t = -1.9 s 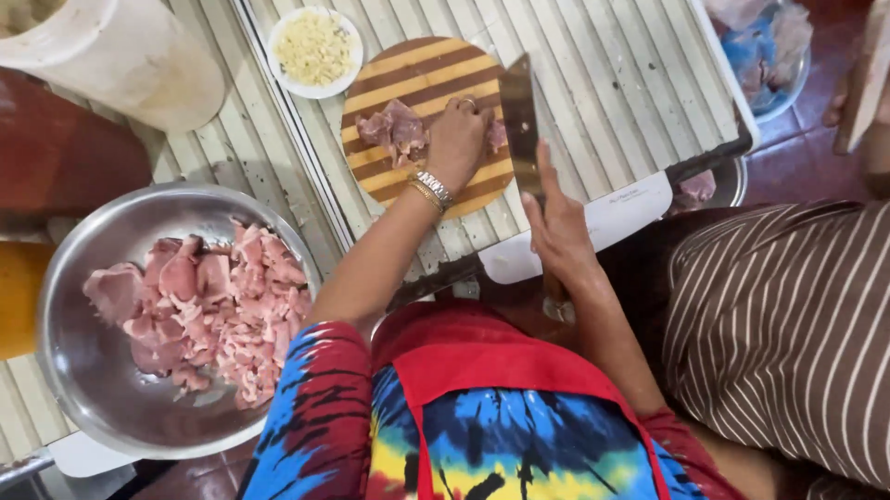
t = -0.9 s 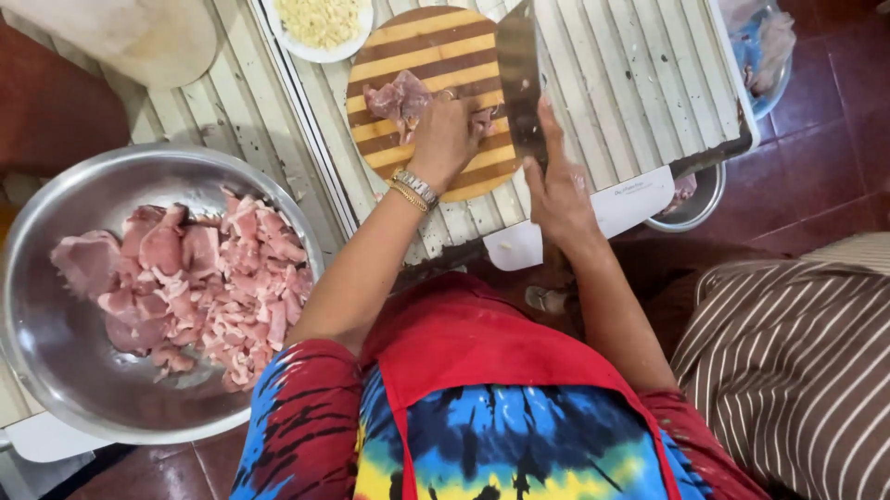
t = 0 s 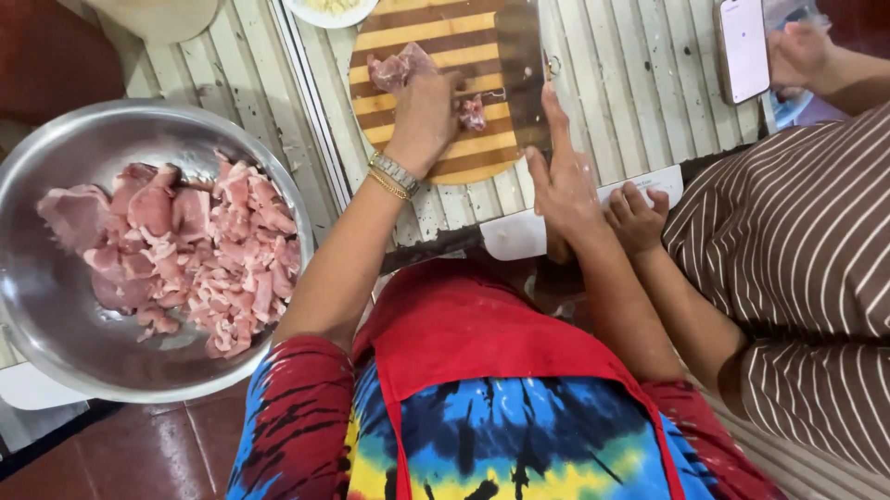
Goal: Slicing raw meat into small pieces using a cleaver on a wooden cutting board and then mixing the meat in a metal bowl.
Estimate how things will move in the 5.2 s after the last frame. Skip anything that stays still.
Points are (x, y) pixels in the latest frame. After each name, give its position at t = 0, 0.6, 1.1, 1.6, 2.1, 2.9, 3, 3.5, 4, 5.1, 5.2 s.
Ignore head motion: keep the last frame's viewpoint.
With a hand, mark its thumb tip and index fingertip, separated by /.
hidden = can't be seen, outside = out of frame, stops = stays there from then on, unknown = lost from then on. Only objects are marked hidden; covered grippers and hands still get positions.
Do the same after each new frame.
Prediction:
steel cleaver with wooden handle: (526, 97) (485, 98) (505, 66) (563, 90) (345, 122) (543, 118) (546, 138) (559, 142) (589, 102) (508, 113) (509, 81)
small scrap of raw meat: (470, 112) hidden hidden (521, 79) hidden hidden hidden hidden hidden hidden hidden
folded slice of raw meat: (391, 71) (391, 71) (391, 71) (391, 71) (391, 71) (391, 71) (416, 60) (364, 22) (471, 95) (467, 103) (468, 106)
left hand: (458, 109)/(462, 104) (476, 115)/(484, 115) (454, 125)/(453, 123) (521, 92)/(518, 52) (245, 147)/(238, 135) (366, 96)/(379, 86) (419, 85)/(424, 62) (384, 37)/(384, 25) (449, 88)/(456, 85) (472, 109)/(469, 100) (471, 111)/(471, 101)
right hand: (653, 196)/(636, 202) (467, 203)/(458, 162) (500, 135)/(521, 77) (602, 148)/(613, 115) (423, 195)/(405, 120) (544, 178)/(573, 108) (552, 194)/(577, 129) (562, 195)/(587, 136) (582, 165)/(612, 103) (618, 175)/(603, 148) (519, 133)/(529, 79)

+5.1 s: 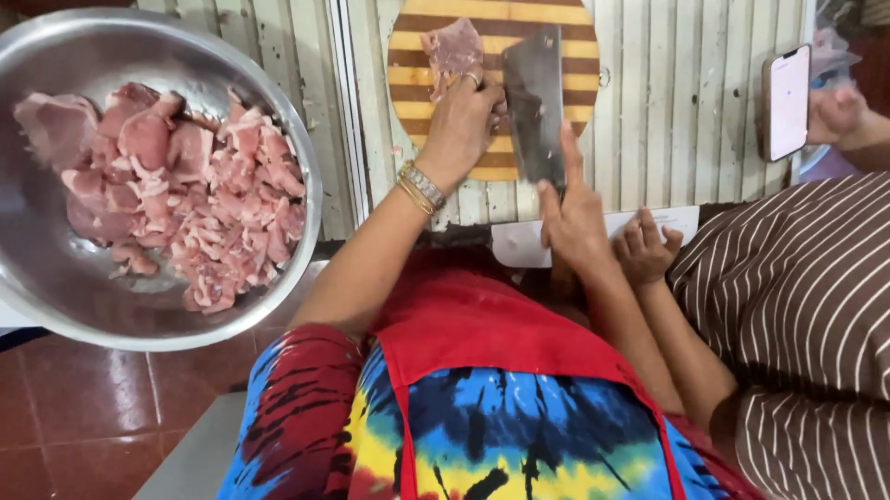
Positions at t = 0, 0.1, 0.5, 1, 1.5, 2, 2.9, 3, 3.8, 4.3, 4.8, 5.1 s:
steel cleaver with wooden handle: (537, 125) (549, 99) (518, 117) (532, 85) (498, 131) (528, 109) (346, 162) (273, 195) (559, 132) (575, 149) (565, 134) (548, 131)
folded slice of raw meat: (498, 108) (499, 112) (539, 89) (480, 112) (530, 90) (487, 93) (304, 155) (241, 227) hidden hidden hidden hidden
thin flat slice of raw meat: (453, 51) (453, 51) (453, 51) (453, 51) (453, 51) (453, 51) (453, 51) (453, 51) (453, 27) (509, 30) (511, 108) (506, 115)
left hand: (502, 116)/(502, 106) (502, 119)/(504, 109) (493, 108)/(496, 100) (475, 113)/(483, 113) (487, 136)/(481, 114) (480, 150)/(478, 157) (323, 165)/(303, 133) (224, 235)/(230, 203) (414, 60)/(417, 44) (519, 34)/(517, 36) (505, 108)/(503, 84) (505, 128)/(506, 99)
right hand: (633, 213)/(623, 183) (549, 157)/(569, 100) (517, 180)/(538, 122) (534, 146)/(565, 79) (501, 199)/(519, 144) (537, 165)/(566, 97) (400, 235)/(391, 154) (363, 250)/(327, 182) (591, 203)/(613, 149) (570, 215)/(606, 151) (557, 203)/(590, 139) (542, 205)/(567, 148)

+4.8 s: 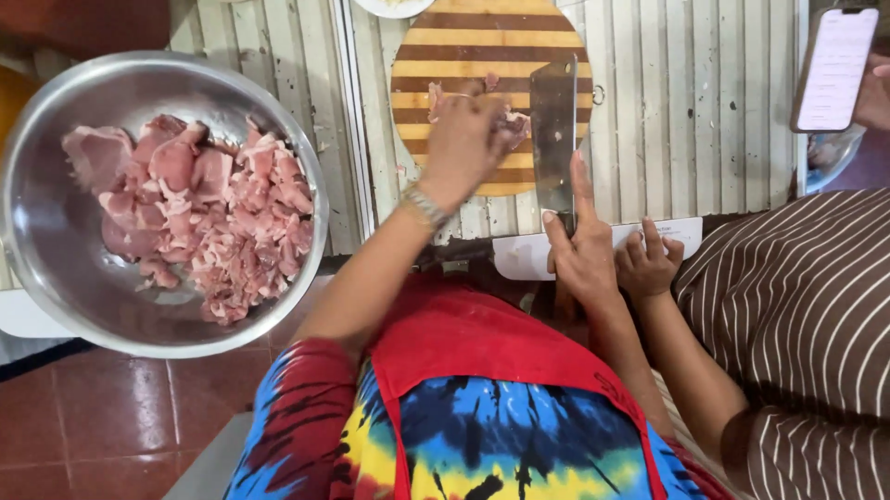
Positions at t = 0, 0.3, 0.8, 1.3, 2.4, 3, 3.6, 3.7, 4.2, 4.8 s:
steel cleaver with wooden handle: (555, 150) (538, 148) (506, 104) (513, 140) (483, 129) (511, 144) (466, 142) (477, 163) (475, 166) (458, 139)
thin flat slice of raw meat: (509, 128) (506, 134) (503, 139) (489, 136) (476, 151) (460, 159) (498, 126) (499, 129) (505, 142) (496, 129)
left hand: (502, 128)/(499, 105) (503, 146)/(503, 120) (502, 158)/(500, 120) (491, 144)/(488, 125) (483, 151)/(478, 129) (462, 156)/(472, 137) (460, 147)/(462, 136) (456, 142)/(462, 137) (454, 150)/(456, 147) (455, 145)/(458, 137)
right hand: (550, 215)/(579, 154) (536, 217)/(556, 163) (516, 172)/(530, 113) (574, 217)/(580, 175) (489, 189)/(506, 136) (510, 199)/(536, 141) (466, 190)/(489, 130) (486, 217)/(505, 161) (489, 227)/(499, 169) (462, 191)/(475, 134)

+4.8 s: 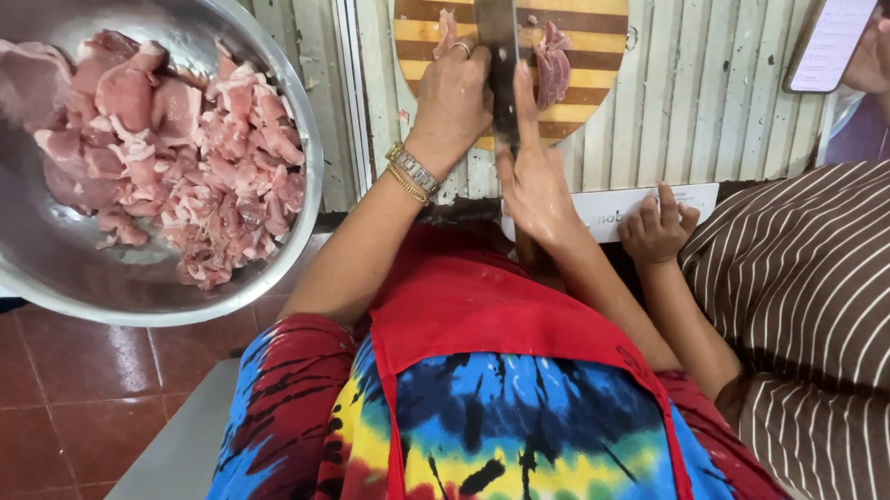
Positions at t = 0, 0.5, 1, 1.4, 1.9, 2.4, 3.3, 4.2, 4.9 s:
steel cleaver with wooden handle: (501, 76) (526, 70) (623, 87) (616, 50) (615, 107) (462, 109) (435, 132) (524, 108) (615, 141)
thin flat slice of raw meat: (551, 65) (556, 81) (556, 81) (542, 94) (540, 79) (408, 114) hidden hidden hidden
thick slab of raw meat: hidden hidden hidden hidden hidden hidden hidden (226, 75) (524, 70)
left hand: (480, 84)/(485, 74) (482, 109)/(490, 108) (448, 33)/(457, 43) outside/(571, 22) (496, 44)/(494, 50) (464, 117)/(412, 55) (67, 224)/(59, 219) (231, 53)/(221, 14) (508, 51)/(487, 48)
right hand: (502, 142)/(522, 70) (528, 136)/(562, 68) (610, 150)/(665, 84) (621, 132)/(675, 43) (619, 164)/(654, 105) (491, 193)/(505, 108) (461, 206)/(466, 120) (524, 187)/(565, 104) (596, 212)/(644, 145)

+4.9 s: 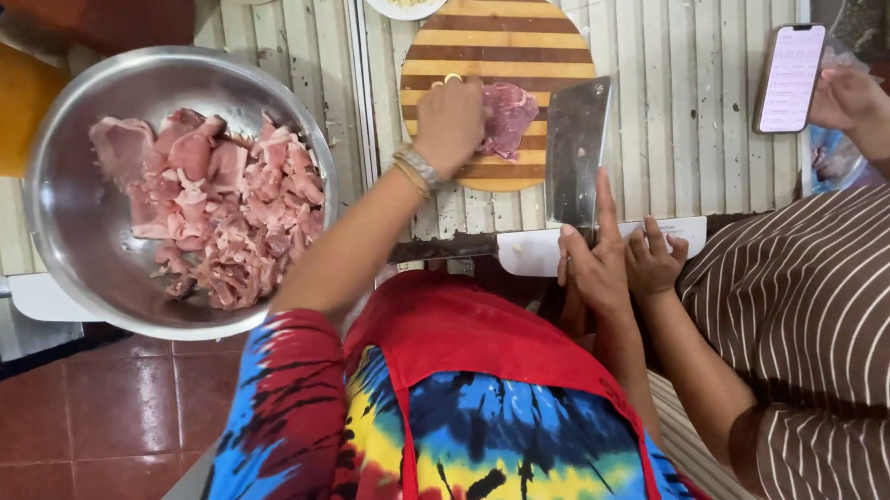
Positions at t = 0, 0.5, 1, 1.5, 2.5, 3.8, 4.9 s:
steel cleaver with wooden handle: (577, 167) (569, 161) (569, 159) (543, 175) (559, 161) (556, 156) (563, 127)
thick slab of raw meat: (503, 119) (505, 113) (496, 118) (454, 111) (467, 122) (467, 122) (505, 117)
left hand: (490, 106)/(473, 105) (501, 89)/(496, 89) (481, 101)/(485, 93) (507, 148)/(501, 99) (211, 181)/(181, 123) (193, 262)/(207, 188) (514, 131)/(518, 94)
right hand: (567, 229)/(603, 169) (560, 221)/(596, 165) (562, 223)/(598, 168) (538, 234)/(577, 175) (552, 221)/(590, 162) (549, 219)/(586, 158) (554, 185)/(585, 129)

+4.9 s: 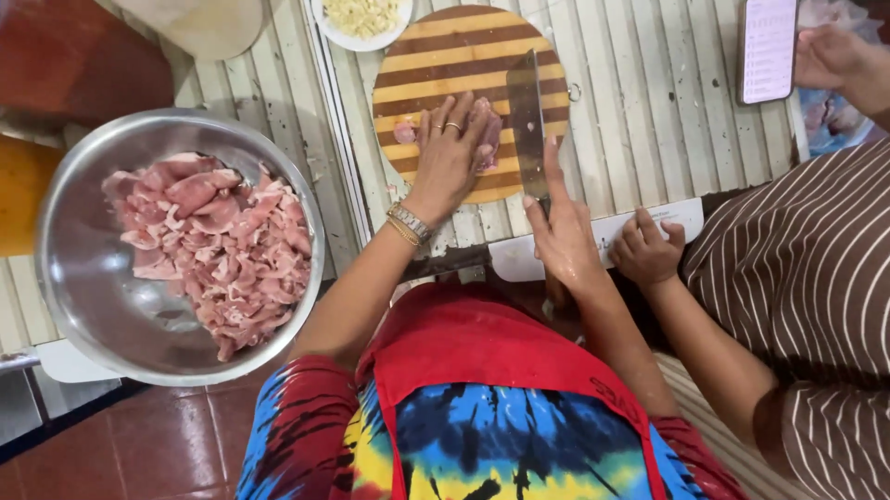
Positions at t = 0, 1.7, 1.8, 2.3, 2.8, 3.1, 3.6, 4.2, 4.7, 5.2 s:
steel cleaver with wooden handle: (528, 142) (500, 123) (494, 133) (513, 146) (511, 138) (557, 92) (481, 142) (504, 137) (462, 153) (481, 159)
thick slab of raw meat: (477, 135) (473, 134) (473, 144) (480, 149) (487, 155) (478, 129) (460, 143) (436, 160) (443, 159) (462, 150)
left hand: (488, 147)/(487, 111) (463, 125)/(467, 104) (467, 129)/(465, 106) (467, 136)/(472, 119) (471, 136)/(472, 119) (479, 143)/(465, 120) (469, 162)/(472, 133) (443, 157)/(451, 158) (431, 166)/(423, 153) (468, 164)/(462, 136)
right hand: (529, 199)/(551, 140) (509, 172)/(527, 115) (558, 202)/(559, 161) (610, 208)/(600, 182) (532, 194)/(542, 136) (559, 151)/(586, 80) (495, 198)/(505, 144) (508, 185)/(519, 126) (465, 206)/(487, 151) (477, 198)/(501, 146)

